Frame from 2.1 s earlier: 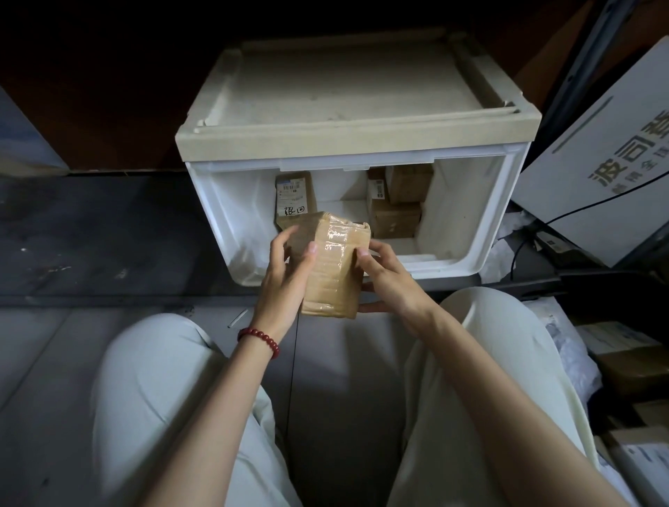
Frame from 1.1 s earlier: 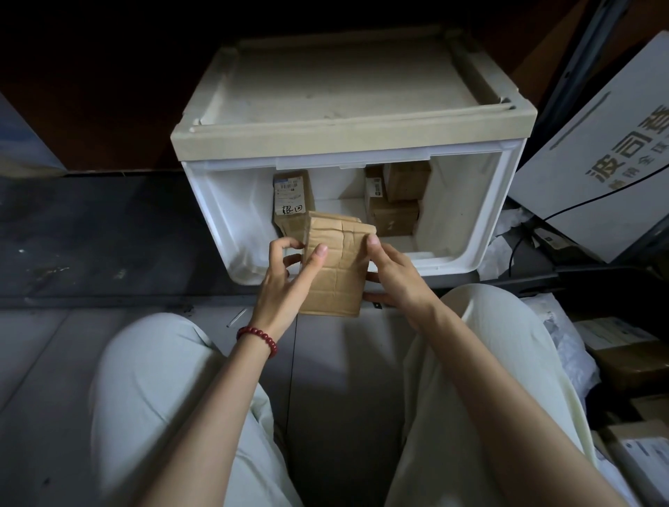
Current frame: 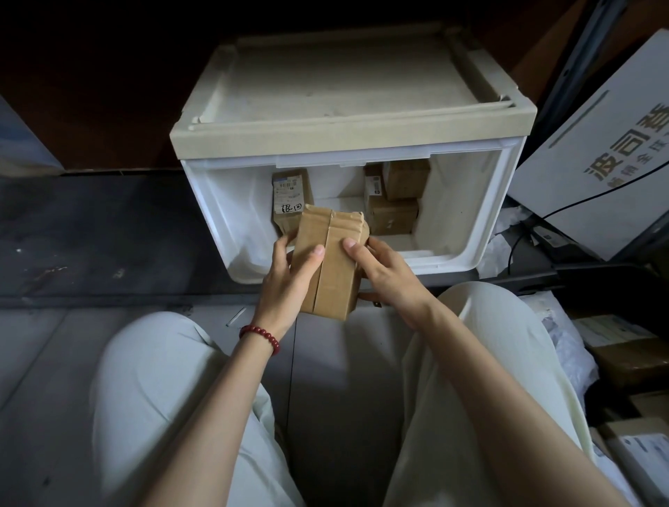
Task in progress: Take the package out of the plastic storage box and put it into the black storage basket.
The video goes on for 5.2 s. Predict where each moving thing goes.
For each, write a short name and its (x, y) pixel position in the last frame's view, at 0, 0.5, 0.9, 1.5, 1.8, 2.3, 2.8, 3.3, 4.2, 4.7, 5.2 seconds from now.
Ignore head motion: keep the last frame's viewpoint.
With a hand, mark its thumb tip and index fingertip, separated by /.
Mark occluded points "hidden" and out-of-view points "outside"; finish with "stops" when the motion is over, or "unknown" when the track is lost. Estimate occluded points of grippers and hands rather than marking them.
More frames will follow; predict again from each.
small taped cardboard parcel with check-marked label: (329, 261) (335, 265) (412, 215) (655, 240) outside (612, 371) (588, 392) (578, 390) (593, 386) stops
left hand: (320, 246)/(303, 229) (335, 246)/(304, 225) (423, 209)/(384, 169) (648, 234)/(631, 173) outside (612, 365)/(619, 323) (584, 381)/(604, 351) (566, 371)/(555, 338) (357, 230)/(344, 214) (299, 244)/(280, 219) (297, 230)/(281, 207)
right hand: (341, 237)/(343, 236) (370, 243)/(370, 230) (459, 196)/(458, 180) outside outside (652, 363)/(657, 375) (616, 371)/(625, 373) (599, 374)/(626, 369) (396, 224)/(412, 216) (327, 233)/(341, 212) (313, 219)/(319, 201)

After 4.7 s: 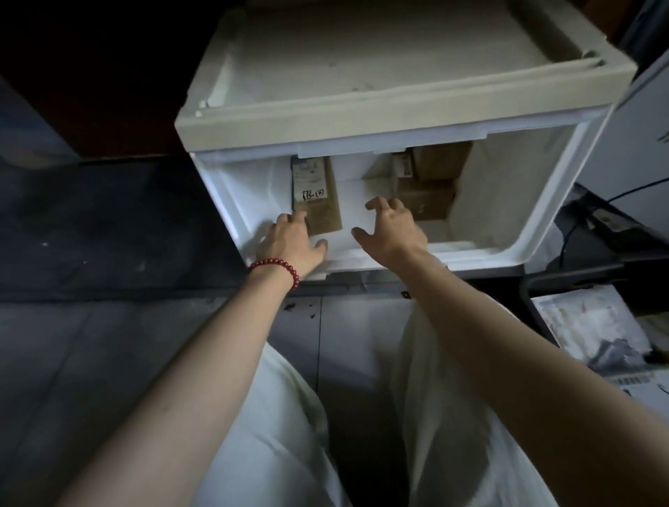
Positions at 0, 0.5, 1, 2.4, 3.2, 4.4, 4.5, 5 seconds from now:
long cardboard parcel with handwritten blue-and-white label: (316, 194) (316, 194) (319, 186) (344, 213) (333, 245) (361, 242) (355, 248) (355, 261)
left hand: (324, 240)/(302, 211) (320, 220)/(302, 195) (323, 197)/(301, 191) (350, 236)/(329, 225) (339, 297)/(310, 266) (337, 276)/(302, 247) (337, 274)/(302, 248) (365, 302)/(306, 254)
right hand: (355, 227)/(370, 201) (337, 208)/(343, 187) (338, 196)/(342, 188) (357, 234)/(375, 209) (346, 296)/(369, 256) (398, 248)/(381, 239) (392, 252)/(378, 241) (392, 265)/(398, 250)

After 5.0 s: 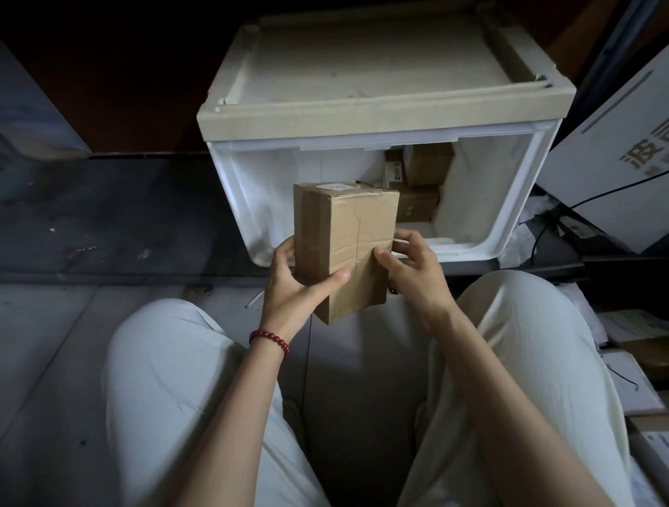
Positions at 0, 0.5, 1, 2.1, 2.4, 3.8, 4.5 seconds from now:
long cardboard parcel with handwritten blue-and-white label: (346, 250) (352, 250) (353, 255) (342, 269) (350, 262) outside outside
left hand: (352, 274)/(303, 236) (333, 253)/(311, 231) (319, 237)/(314, 238) (324, 250)/(307, 240) (341, 251)/(316, 240) outside (652, 307)/(627, 246)
right hand: (377, 247)/(383, 234) (368, 238)/(392, 234) (378, 236)/(370, 242) (363, 245)/(376, 232) (372, 243)/(372, 233) outside (657, 304)/outside

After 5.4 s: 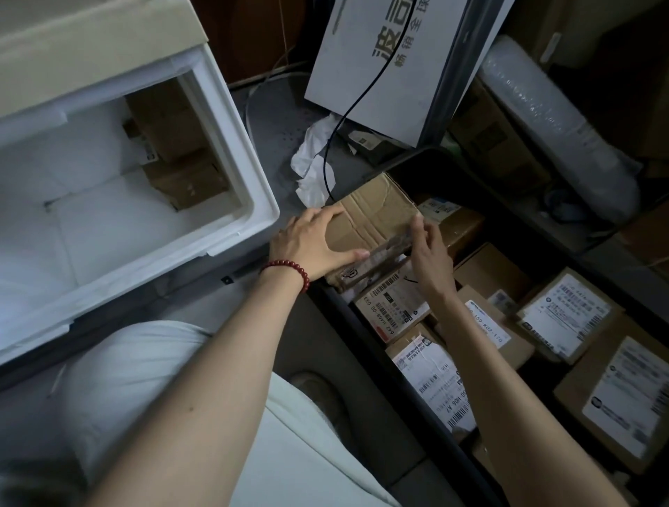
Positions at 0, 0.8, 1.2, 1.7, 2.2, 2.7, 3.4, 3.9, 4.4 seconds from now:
small cardboard parcel with white barcode label: (167, 120) (167, 120) (167, 120) (167, 120) (167, 120) (167, 120) (167, 120) (150, 121) (133, 122)
left hand: (370, 249)/(343, 206) (363, 268)/(338, 212) (302, 284)/(279, 251) (179, 277)/(150, 250) (26, 294)/outside (91, 234)/(55, 203) (116, 184)/(82, 145) unknown
right hand: (415, 218)/(408, 226) (388, 232)/(415, 213) (359, 247)/(377, 237) (262, 243)/(278, 225) (46, 237)/(89, 198) (124, 209)/(155, 155) (169, 172)/(169, 112) unknown

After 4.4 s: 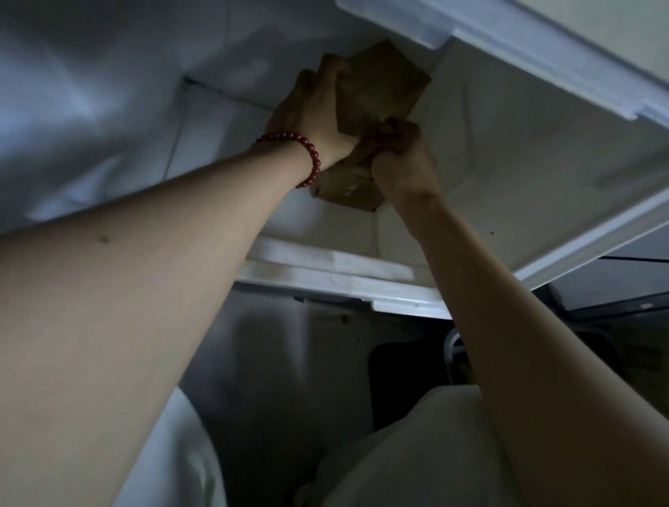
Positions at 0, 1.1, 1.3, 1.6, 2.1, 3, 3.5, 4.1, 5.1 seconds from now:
small cardboard parcel with white barcode label: (378, 92) (191, 250) (169, 311) (192, 308) (233, 307) (214, 290) (243, 320) outside outside
left hand: (356, 134)/(335, 106) (77, 357)/outside unknown
right hand: (374, 144)/(388, 121) (266, 280)/(306, 226) (249, 333)/(304, 269) (283, 348)/(341, 257) (362, 278)/(354, 276) (342, 311)/(308, 289) (314, 358)/(379, 235) unknown

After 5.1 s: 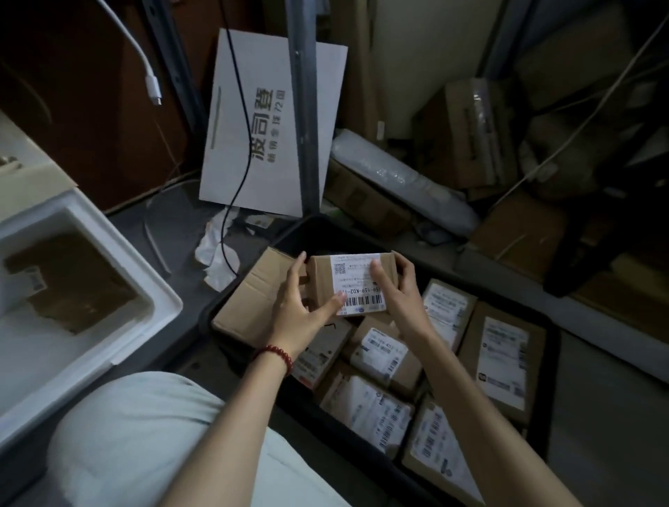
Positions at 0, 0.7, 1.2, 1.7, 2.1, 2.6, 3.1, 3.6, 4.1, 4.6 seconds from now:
small cardboard parcel with white barcode label: (353, 283) (387, 279) (392, 282) (393, 278) (393, 278) (393, 278) hidden hidden hidden hidden
worn brown cardboard parcel with wraparound label: (71, 282) (71, 282) (71, 282) (71, 282) (71, 282) (71, 282) (71, 282) (71, 282) (71, 282) (60, 296)
left hand: (345, 295)/(305, 251) (372, 270)/(362, 251) (383, 280)/(377, 262) (327, 289)/(318, 265) (151, 330)/(125, 299) outside outside outside outside outside
right hand: (371, 264)/(387, 252) (386, 300)/(418, 255) (390, 303)/(418, 267) (338, 284)/(350, 259) (161, 310)/(183, 275) outside outside/(4, 330) outside/(37, 292) (29, 334)/(61, 282) (35, 323)/(78, 264)

